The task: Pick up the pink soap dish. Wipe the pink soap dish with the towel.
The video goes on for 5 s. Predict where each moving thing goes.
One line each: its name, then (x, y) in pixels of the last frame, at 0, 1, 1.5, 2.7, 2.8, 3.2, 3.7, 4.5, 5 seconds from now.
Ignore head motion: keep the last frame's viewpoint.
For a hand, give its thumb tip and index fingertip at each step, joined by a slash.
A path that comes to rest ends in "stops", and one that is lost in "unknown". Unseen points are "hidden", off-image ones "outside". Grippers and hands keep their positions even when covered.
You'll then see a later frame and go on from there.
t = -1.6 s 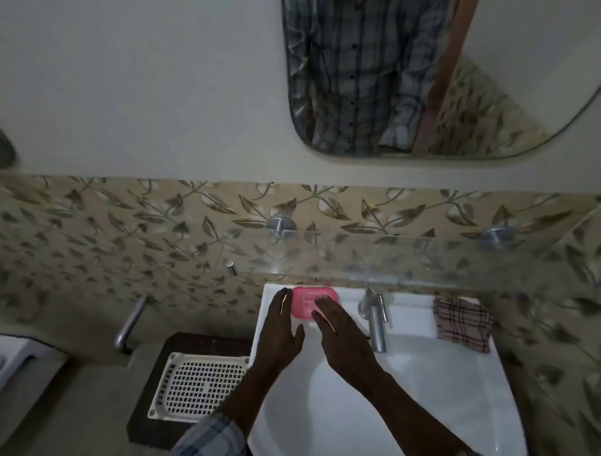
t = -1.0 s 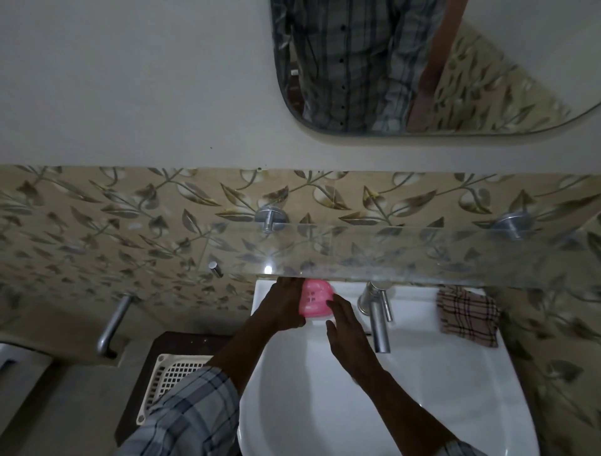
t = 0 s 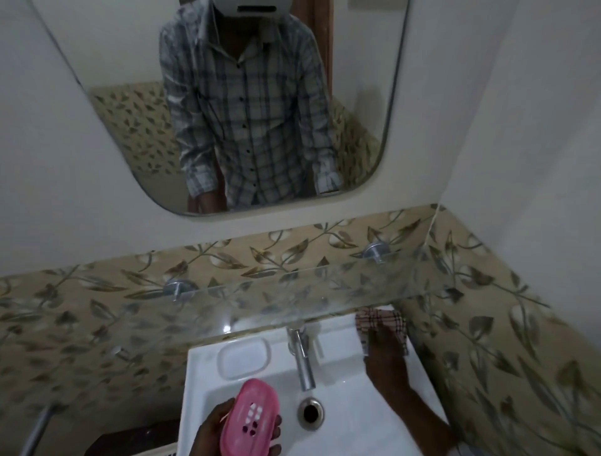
pink soap dish: (251, 420) (277, 420) (284, 422) (260, 417) (260, 418) (255, 417) (258, 429) (258, 417) (261, 396)
checkered towel: (380, 329) (345, 414) (296, 452) (269, 437) (281, 420) (278, 414) (260, 442) (273, 406) (274, 382)
left hand: (243, 400)/(277, 421) (260, 390)/(291, 400) (263, 393)/(299, 410) (248, 385)/(277, 397) (247, 386)/(275, 396) (247, 383)/(275, 391) (255, 389)/(284, 400) (248, 378)/(276, 383) (249, 364)/(274, 366)
right hand: (365, 346)/(375, 338) (341, 426)/(334, 397) (312, 451)/(286, 441) (290, 441)/(261, 425) (294, 417)/(275, 401) (292, 404)/(274, 403) (273, 421)/(251, 413) (283, 396)/(257, 376) (262, 355)/(269, 355)

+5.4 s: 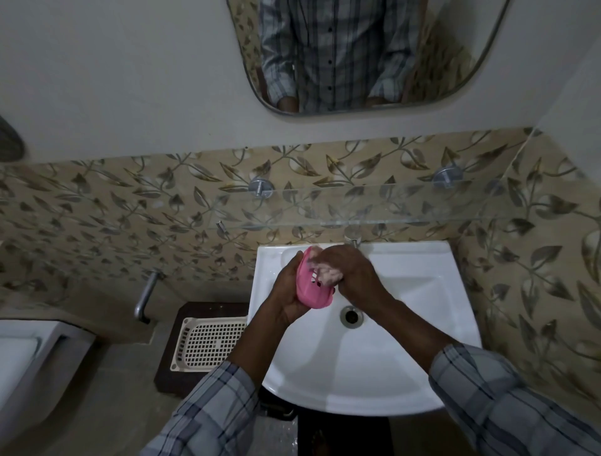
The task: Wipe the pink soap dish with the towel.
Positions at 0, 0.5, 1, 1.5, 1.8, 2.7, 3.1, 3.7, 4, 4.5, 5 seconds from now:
pink soap dish: (315, 278) (311, 284) (303, 269) (310, 274) (314, 267) (312, 274) (295, 276) (311, 294) (306, 294) (304, 288) (301, 283)
checkered towel: (326, 270) (319, 287) (356, 255) (317, 292) (309, 289) (329, 276) (357, 269) (318, 274) (330, 282) (318, 282) (322, 276)
left hand: (303, 255)/(330, 264) (308, 259)/(332, 267) (289, 251)/(320, 261) (302, 257)/(328, 270) (302, 256)/(327, 269) (303, 251)/(328, 267) (281, 254)/(311, 271) (299, 270)/(327, 281) (292, 272)/(322, 283) (298, 271)/(328, 275) (298, 260)/(325, 273)
right hand: (333, 274)/(317, 261) (331, 276)/(312, 265) (350, 248)/(347, 237) (339, 293)/(314, 287) (315, 292)/(297, 283) (337, 282)/(319, 273) (355, 258)/(352, 249) (324, 285)/(309, 271) (353, 281)/(328, 269) (318, 281)/(322, 255) (331, 280)/(316, 264)

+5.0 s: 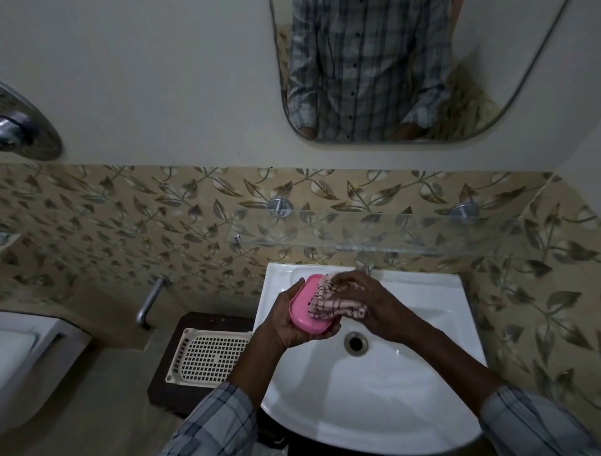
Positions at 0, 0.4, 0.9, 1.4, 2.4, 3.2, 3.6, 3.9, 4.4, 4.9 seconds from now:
pink soap dish: (313, 305) (311, 304) (318, 295) (319, 291) (303, 302) (315, 297) (319, 301) (319, 294) (318, 286) (316, 291)
checkered towel: (335, 300) (334, 293) (333, 315) (337, 315) (312, 309) (320, 310) (351, 293) (326, 324) (331, 313) (339, 307)
left hand: (312, 282)/(338, 297) (310, 274)/(335, 294) (307, 272)/(327, 287) (305, 265)/(323, 278) (310, 281)/(330, 297) (318, 277)/(331, 294) (321, 282)/(339, 292) (318, 275)/(334, 289) (316, 275)/(328, 279) (308, 275)/(318, 280)
right hand: (344, 305)/(330, 287) (355, 302)/(333, 301) (341, 311)/(323, 309) (349, 317)/(330, 306) (309, 321)/(308, 295) (334, 320)/(316, 296) (357, 297)/(348, 295) (332, 325)/(320, 314) (329, 293)/(327, 285) (344, 314)/(334, 302)

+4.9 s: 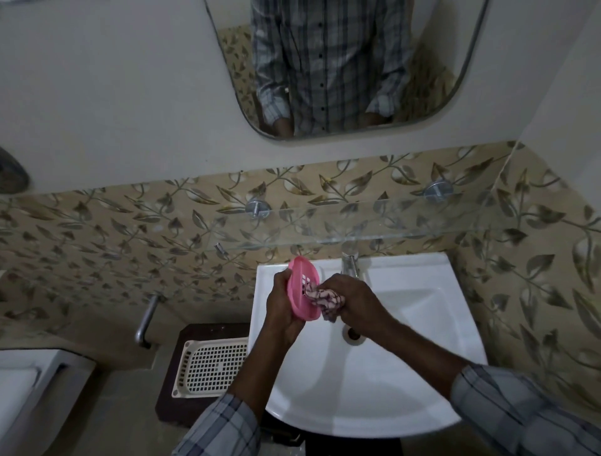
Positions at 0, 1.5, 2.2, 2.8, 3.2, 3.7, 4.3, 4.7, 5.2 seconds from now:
pink soap dish: (303, 288) (303, 285) (293, 293) (287, 293) (318, 291) (300, 290) (301, 301) (302, 302) (299, 281)
checkered towel: (325, 300) (324, 294) (334, 296) (348, 282) (351, 295) (342, 281) (325, 292) (325, 285) (311, 309)
left hand: (292, 273)/(305, 276) (291, 260)/(315, 269) (274, 274)/(300, 273) (263, 277)/(296, 270) (294, 281)/(300, 264) (288, 273)/(307, 274) (298, 269)/(327, 281) (296, 274)/(323, 285) (289, 267)/(319, 276)
right hand: (330, 306)/(319, 296) (339, 302)/(323, 284) (342, 294)/(328, 277) (346, 275)/(346, 263) (343, 280)/(349, 272) (340, 279)/(340, 269) (323, 295)/(317, 295) (319, 301)/(316, 300) (310, 299)/(302, 293)

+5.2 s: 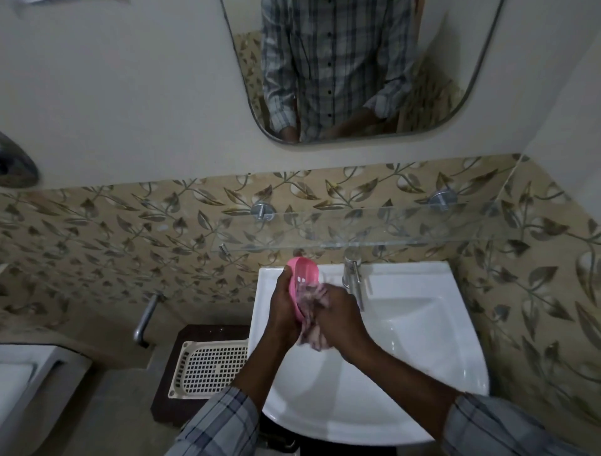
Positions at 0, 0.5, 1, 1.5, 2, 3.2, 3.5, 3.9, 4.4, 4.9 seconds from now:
pink soap dish: (302, 285) (302, 282) (303, 297) (305, 288) (308, 298) (305, 297) (303, 292) (300, 293) (315, 318) (309, 315)
checkered towel: (314, 313) (313, 305) (328, 297) (323, 299) (326, 309) (315, 319) (307, 313) (321, 309) (328, 284) (326, 299)
left hand: (293, 270)/(322, 281) (293, 271)/(322, 279) (295, 273)/(321, 283) (292, 276)/(311, 271) (304, 274)/(333, 286) (298, 285)/(314, 279) (297, 283)/(317, 284) (292, 279)/(309, 274) (302, 298)/(324, 294) (306, 293)/(335, 291)
right hand: (313, 303)/(305, 297) (306, 296)/(302, 284) (327, 310)/(315, 312) (296, 294)/(310, 279) (330, 308)/(316, 302) (336, 322)/(314, 318) (315, 308)/(302, 299) (323, 306)/(314, 308) (326, 286)/(337, 267) (345, 331)/(317, 305)

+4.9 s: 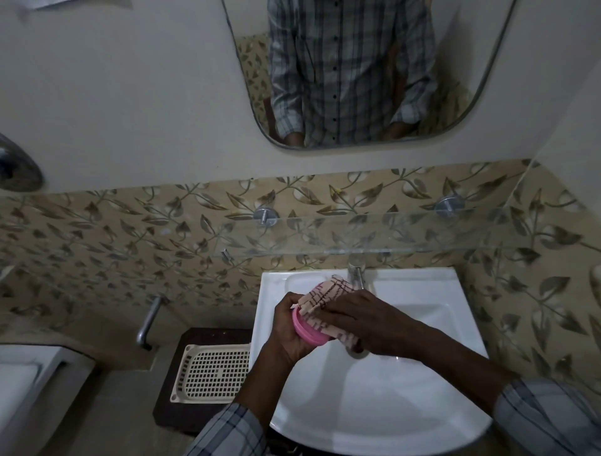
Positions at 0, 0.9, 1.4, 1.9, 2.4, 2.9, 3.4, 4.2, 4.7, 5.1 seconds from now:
pink soap dish: (312, 322) (306, 324) (315, 319) (305, 309) (316, 323) (307, 296) (310, 301) (306, 300) (299, 312) hidden
checkered towel: (329, 307) (365, 299) (317, 328) (320, 322) (324, 338) (326, 312) (325, 304) (320, 317) (359, 295) hidden
left hand: (308, 300)/(338, 299) (299, 311)/(326, 318) (313, 304)/(337, 312) (305, 295)/(314, 287) (310, 299)/(327, 306) (306, 286)/(307, 270) (283, 276)/(323, 300) (298, 298)/(320, 298) (286, 295)/(318, 302) unknown
right hand: (349, 340)/(320, 313) (379, 285)/(363, 280) (321, 338)/(306, 329) (320, 303)/(315, 297) (329, 345)/(315, 337) (317, 290)/(312, 287) (318, 326)/(318, 303) (310, 314)/(311, 299) (349, 291)/(349, 270) unknown

